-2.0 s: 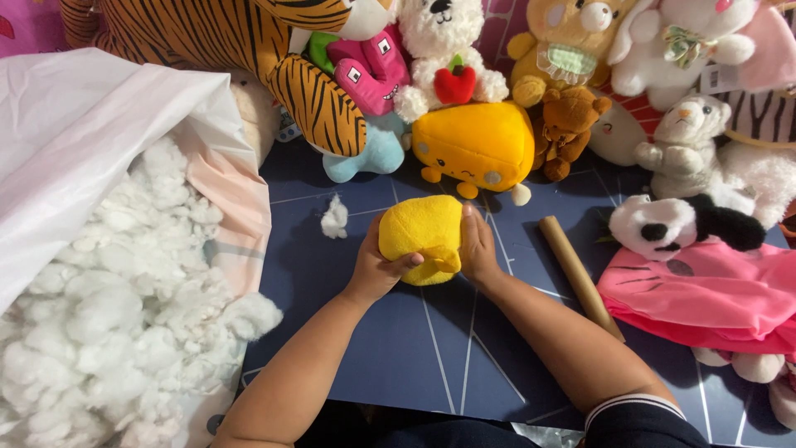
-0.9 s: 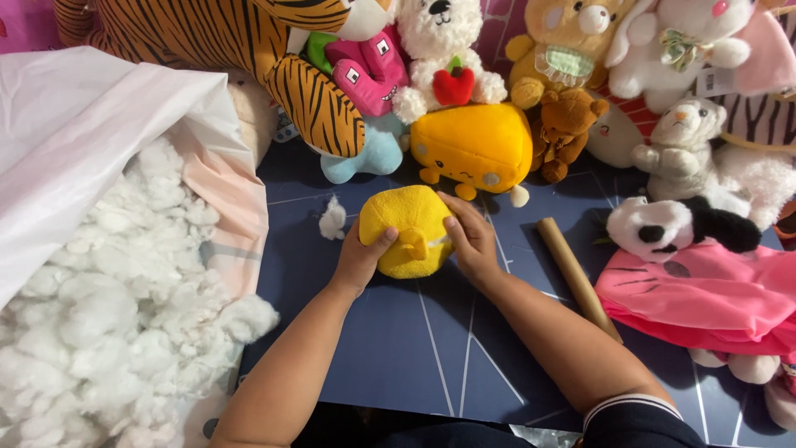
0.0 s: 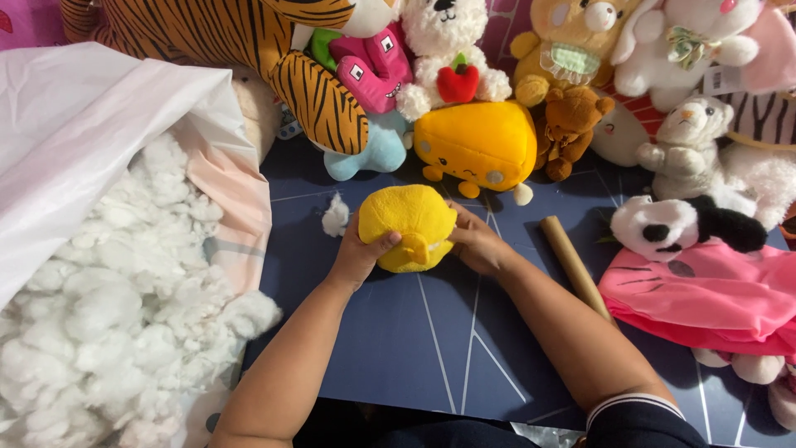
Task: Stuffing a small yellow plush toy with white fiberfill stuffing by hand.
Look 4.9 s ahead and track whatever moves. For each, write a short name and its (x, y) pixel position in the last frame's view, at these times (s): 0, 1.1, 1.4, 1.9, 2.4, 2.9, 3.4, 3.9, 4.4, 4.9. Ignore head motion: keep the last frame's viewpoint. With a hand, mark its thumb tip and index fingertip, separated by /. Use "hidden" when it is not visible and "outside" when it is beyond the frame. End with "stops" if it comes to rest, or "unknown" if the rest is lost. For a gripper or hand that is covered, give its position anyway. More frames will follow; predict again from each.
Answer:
small round yellow plush toy: (407, 227) (402, 222) (418, 244) (391, 214) (399, 216) (415, 229) (413, 227) (427, 203) (394, 259) (394, 267)
small tuft of white fiberfill: (336, 217) (336, 217) (336, 217) (336, 217) (336, 217) (336, 217) (336, 217) (336, 217) (346, 199) hidden
left hand: (409, 234)/(390, 206) (402, 220)/(387, 203) (421, 250)/(400, 208) (386, 206)/(377, 193) (384, 209)/(379, 196) (398, 218)/(399, 206) (388, 227)/(395, 210) (365, 204)/(341, 179) (367, 210)/(347, 186) (360, 200)/(401, 204)
right hand: (436, 229)/(428, 207) (440, 223)/(437, 213) (432, 241)/(431, 218) (415, 254)/(427, 212) (427, 239)/(442, 217) (439, 236)/(433, 242) (426, 247)/(436, 231) (438, 228)/(483, 176) (421, 278)/(420, 198) (415, 288)/(402, 236)

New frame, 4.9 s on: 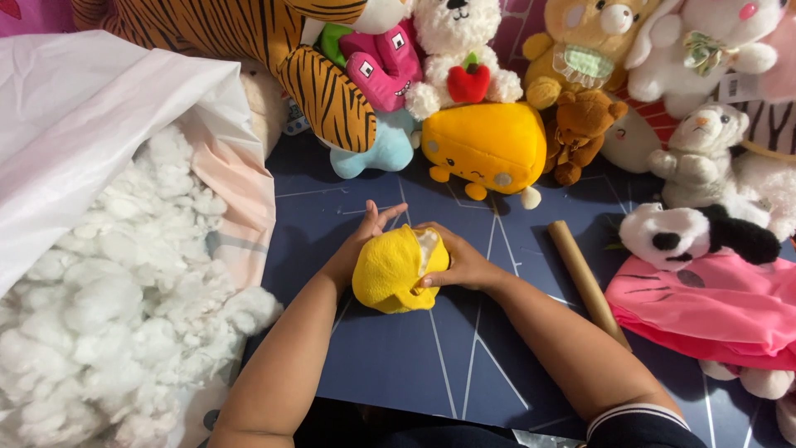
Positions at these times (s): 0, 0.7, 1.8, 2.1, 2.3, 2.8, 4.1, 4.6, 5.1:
small round yellow plush toy: (399, 268) (414, 223) (426, 251) (409, 223) (401, 218) (384, 214) (405, 238) (403, 228) (409, 239)
small tuft of white fiberfill: hidden hidden hidden (466, 209) (462, 206) (430, 223) hidden hidden hidden
left hand: (367, 199)/(408, 205) (408, 234)/(392, 195) (410, 254)/(413, 207) (400, 230)/(386, 190) (397, 220)/(379, 184) (370, 198)/(359, 184) (402, 230)/(388, 206) (405, 225)/(376, 199) (410, 238)/(389, 207)
right hand: (420, 290)/(409, 237) (456, 213)/(441, 203) (452, 234)/(451, 218) (482, 216)/(473, 189) (471, 214)/(477, 180) (440, 242)/(420, 220) (432, 246)/(445, 222) (437, 233)/(438, 226) (424, 255)/(445, 227)

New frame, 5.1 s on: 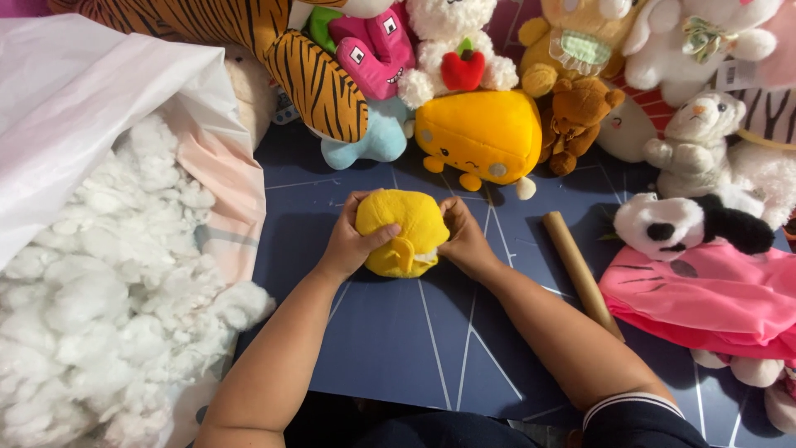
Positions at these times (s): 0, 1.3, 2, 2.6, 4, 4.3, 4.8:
small round yellow plush toy: (402, 231) (396, 223) (407, 234) (399, 226) (377, 203) (377, 204) (389, 219)
left hand: (402, 230)/(380, 199) (396, 221)/(368, 192) (408, 237)/(383, 203) (401, 228)/(373, 194) (366, 195)/(346, 182) (362, 195)/(346, 183) (378, 204)/(362, 192)
right hand: (417, 247)/(438, 218) (438, 230)/(430, 198) (430, 255)/(429, 220) (433, 240)/(432, 218) outside (501, 445)/(473, 446) (441, 219)/(429, 201)

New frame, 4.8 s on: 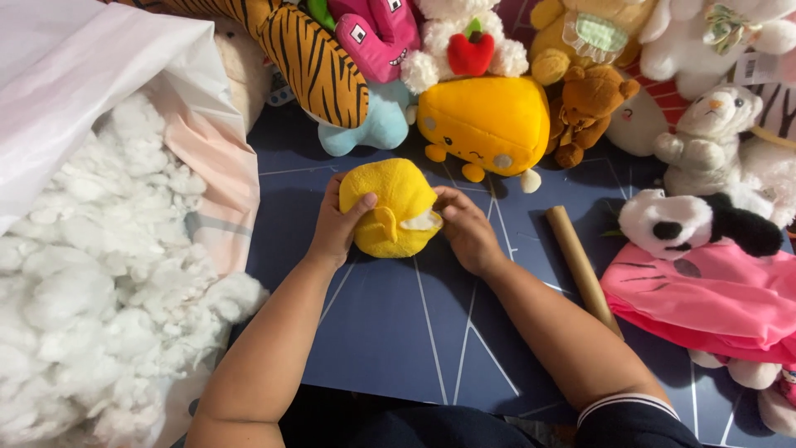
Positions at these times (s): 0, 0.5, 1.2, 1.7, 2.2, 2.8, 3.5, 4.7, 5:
small round yellow plush toy: (389, 208) (403, 220) (414, 197) (414, 233) (408, 219) (411, 233) (418, 254) (418, 249) (415, 222)
left hand: (378, 193)/(361, 179) (407, 225)/(379, 185) (413, 227)/(381, 174) (418, 255)/(400, 189) (411, 231)/(391, 182) (414, 253)/(400, 193) (426, 273)/(423, 211) (411, 241)/(401, 201) (414, 232)/(390, 201)
right hand: (444, 209)/(431, 190) (423, 237)/(417, 206) (446, 211)/(463, 176) (416, 256)/(438, 249) (414, 256)/(432, 215) (423, 265)/(434, 245) (415, 286)/(431, 274) (430, 254)/(427, 214) (432, 234)/(446, 183)

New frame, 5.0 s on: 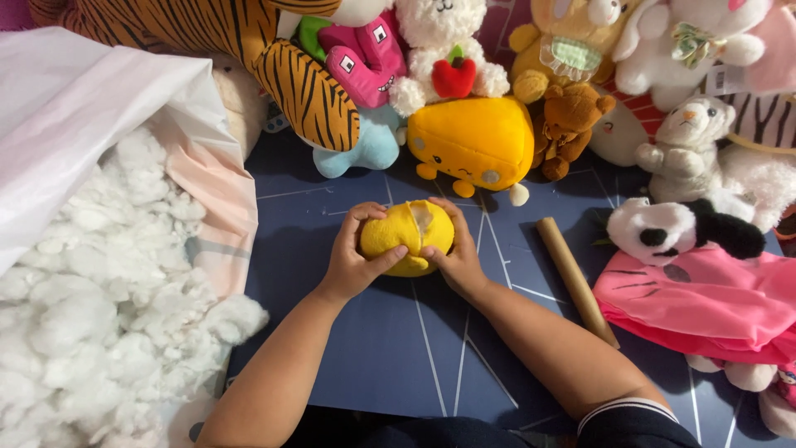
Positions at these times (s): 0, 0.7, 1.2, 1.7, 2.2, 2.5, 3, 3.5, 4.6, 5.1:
small round yellow plush toy: (407, 238) (403, 254) (406, 257) (403, 260) (405, 258) (407, 260) (407, 255) (400, 250) (395, 225) (402, 224)
left hand: (406, 248)/(382, 219) (408, 258)/(402, 232) (410, 256)/(401, 244) (407, 252)/(404, 243) (409, 244)/(401, 238) (403, 241)/(394, 247) (420, 266)/(393, 218) (407, 245)/(393, 225) (368, 208)/(350, 182) (393, 227)/(372, 188)
right hand: (424, 249)/(436, 199) (415, 278)/(416, 227) (421, 249)/(414, 228) (408, 257)/(407, 228) (409, 253)/(409, 221) (400, 255)/(403, 228) (410, 241)/(414, 237) (401, 263)/(414, 201) (422, 225)/(430, 195) (413, 247)/(436, 191)

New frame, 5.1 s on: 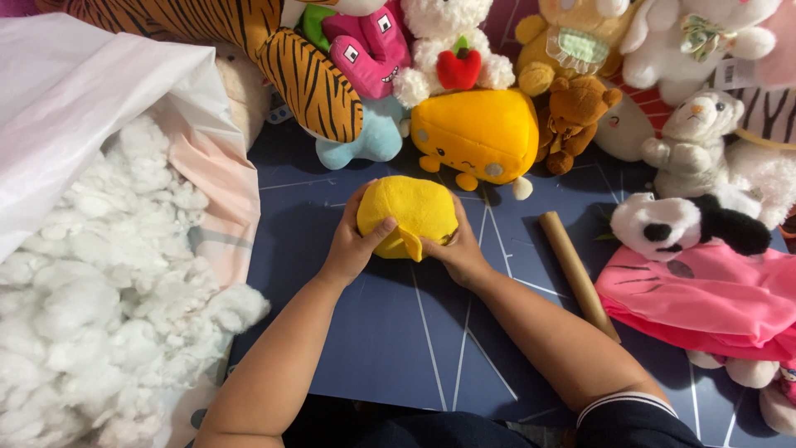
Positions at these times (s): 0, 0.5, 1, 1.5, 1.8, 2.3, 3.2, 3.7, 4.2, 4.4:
small round yellow plush toy: (405, 217) (407, 221) (411, 216) (409, 229) (408, 231) (411, 232) (408, 227) (416, 206) (398, 191) (389, 194)
left hand: (396, 219)/(376, 180) (394, 224)/(377, 190) (392, 224)/(366, 172) (402, 240)/(388, 192) (400, 236)/(388, 190) (403, 237)/(389, 196) (410, 237)/(382, 190) (410, 241)/(385, 182) (393, 220)/(366, 177) (383, 205)/(345, 170)
right hand: (416, 240)/(440, 184) (414, 227)/(426, 198) (429, 214)/(437, 189) (443, 221)/(445, 177) (418, 239)/(427, 185) (416, 228)/(427, 196) (420, 214)/(426, 193) (424, 207)/(433, 198) (407, 235)/(421, 189) (404, 236)/(423, 177)

